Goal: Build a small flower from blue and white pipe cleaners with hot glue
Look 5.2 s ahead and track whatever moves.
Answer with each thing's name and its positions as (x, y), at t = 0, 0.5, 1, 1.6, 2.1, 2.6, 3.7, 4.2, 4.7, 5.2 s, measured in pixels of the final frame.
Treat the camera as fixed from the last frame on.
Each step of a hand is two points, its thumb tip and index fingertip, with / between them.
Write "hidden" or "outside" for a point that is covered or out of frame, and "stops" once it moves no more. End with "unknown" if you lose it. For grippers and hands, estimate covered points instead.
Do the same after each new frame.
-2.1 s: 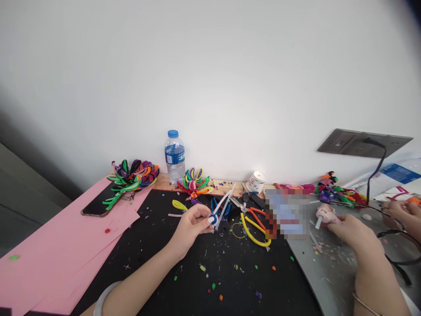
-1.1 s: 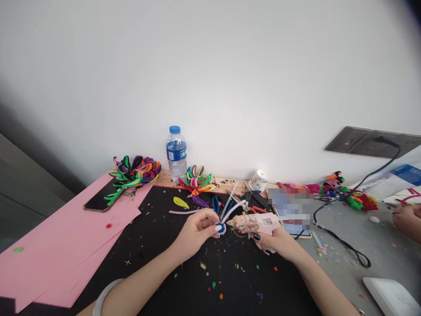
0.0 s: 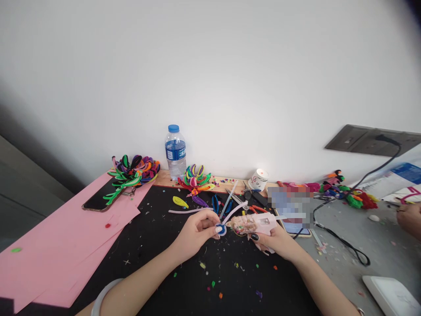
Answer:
pink hot glue gun: (257, 225) (257, 225) (256, 225) (257, 225) (257, 225) (257, 225) (289, 197) (321, 206) (325, 216) (332, 224)
left hand: (222, 228)/(218, 226) (221, 228)/(218, 226) (221, 227)/(218, 224) (220, 227)/(217, 223) (220, 227)/(216, 223) (221, 226)/(216, 223) (217, 222)/(214, 218) (218, 222)/(214, 217) (218, 224)/(215, 220) (222, 231)/(217, 227)
right hand: (251, 233)/(247, 230) (251, 233)/(248, 232) (252, 233)/(252, 236) (252, 233)/(248, 231) (251, 233)/(247, 229) (251, 233)/(246, 230) (281, 203)/(278, 206) (316, 212)/(324, 213) (318, 214)/(325, 211) (235, 214)/(233, 214)

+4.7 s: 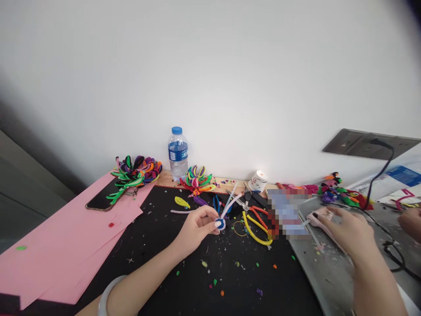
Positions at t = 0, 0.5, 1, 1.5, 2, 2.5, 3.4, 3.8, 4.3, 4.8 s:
blue and white pipe cleaner flower: (220, 224) (223, 230) (219, 224) (217, 220) (217, 219) (217, 219) (216, 217) (215, 217) (220, 222) (222, 223)
pink hot glue gun: (322, 217) (328, 223) stops
left hand: (220, 223)/(217, 219) (224, 230)/(218, 226) (219, 223)/(214, 220) (217, 219)/(213, 218) (216, 217)/(212, 216) (216, 218)/(214, 214) (216, 216)/(211, 208) (215, 216)/(208, 206) (219, 221)/(213, 210) (221, 223)/(214, 212)
right hand: (316, 214)/(322, 211) (236, 214)/(234, 214) (237, 218)/(238, 222) (234, 222)/(235, 226) (232, 224)/(235, 229) (230, 225)/(232, 231) (229, 223)/(228, 227) (225, 228)/(222, 229) (221, 233)/(224, 236) (222, 228)/(225, 231)

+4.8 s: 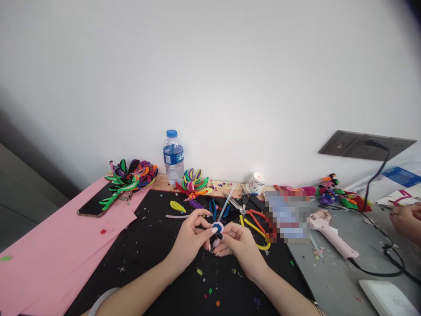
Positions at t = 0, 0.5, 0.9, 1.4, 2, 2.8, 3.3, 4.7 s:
blue and white pipe cleaner flower: (218, 228) (221, 225) (220, 227) (219, 228) (218, 229) (217, 232) (214, 228) (220, 248)
left hand: (217, 228)/(210, 217) (216, 230)/(213, 213) (210, 217)/(206, 217) (209, 219)/(193, 220) (201, 210)/(201, 207) (216, 233)/(218, 222) (215, 230)/(216, 224) (221, 246)/(221, 242)
right hand: (218, 234)/(221, 237) (222, 228)/(227, 234) (222, 230)/(227, 235) (221, 232)/(226, 237) (221, 232)/(226, 237) (218, 235)/(221, 238) (218, 236)/(222, 235) (229, 227)/(232, 231)

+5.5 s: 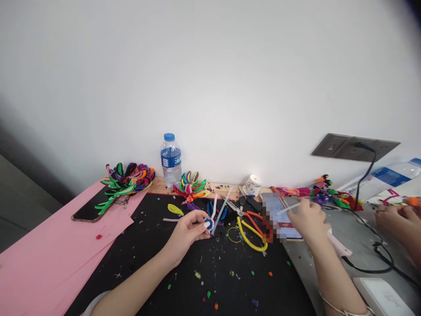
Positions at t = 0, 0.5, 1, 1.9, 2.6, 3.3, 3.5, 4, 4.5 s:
pink hot glue gun: (326, 233) (306, 221) (277, 205) (246, 226) stops

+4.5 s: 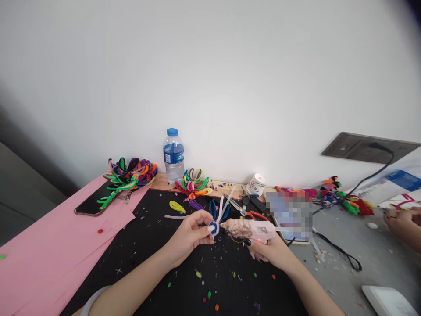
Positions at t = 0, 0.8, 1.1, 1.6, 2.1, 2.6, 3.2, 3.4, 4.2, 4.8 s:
blue and white pipe cleaner flower: (214, 228) (215, 231) (215, 231) (215, 230) (215, 232) (218, 238) (216, 232) (215, 229) (213, 227) (212, 226)
pink hot glue gun: (254, 230) (255, 228) (260, 220) (288, 205) (316, 217) (322, 225) stops
left hand: (213, 228)/(212, 223) (215, 230)/(214, 226) (216, 231)/(214, 227) (216, 230)/(214, 225) (216, 231)/(214, 226) (220, 239)/(218, 235) (216, 231)/(215, 228) (215, 230)/(215, 225) (212, 227)/(212, 220) (212, 226)/(212, 220)
right hand: (245, 239)/(248, 242) (246, 237)/(245, 239) (251, 230)/(246, 220) (288, 211)/(290, 210) (317, 225)/(323, 224) (240, 224)/(235, 213) (237, 222)/(232, 226) (237, 224)/(231, 229) (233, 233)/(225, 232) (230, 234)/(224, 235)

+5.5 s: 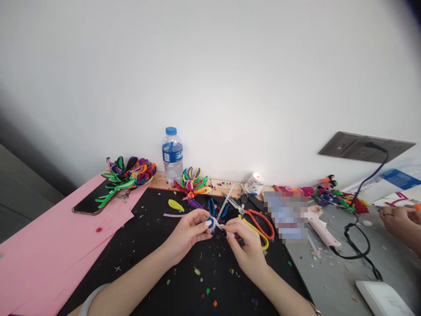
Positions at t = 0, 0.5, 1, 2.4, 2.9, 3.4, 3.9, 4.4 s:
right hand: (229, 232)/(222, 234) (226, 234)/(221, 236) (226, 235)/(220, 237) (225, 234)/(219, 238) (227, 229)/(221, 232) (227, 233)/(219, 231) (223, 236)/(214, 231) (225, 234)/(215, 230)

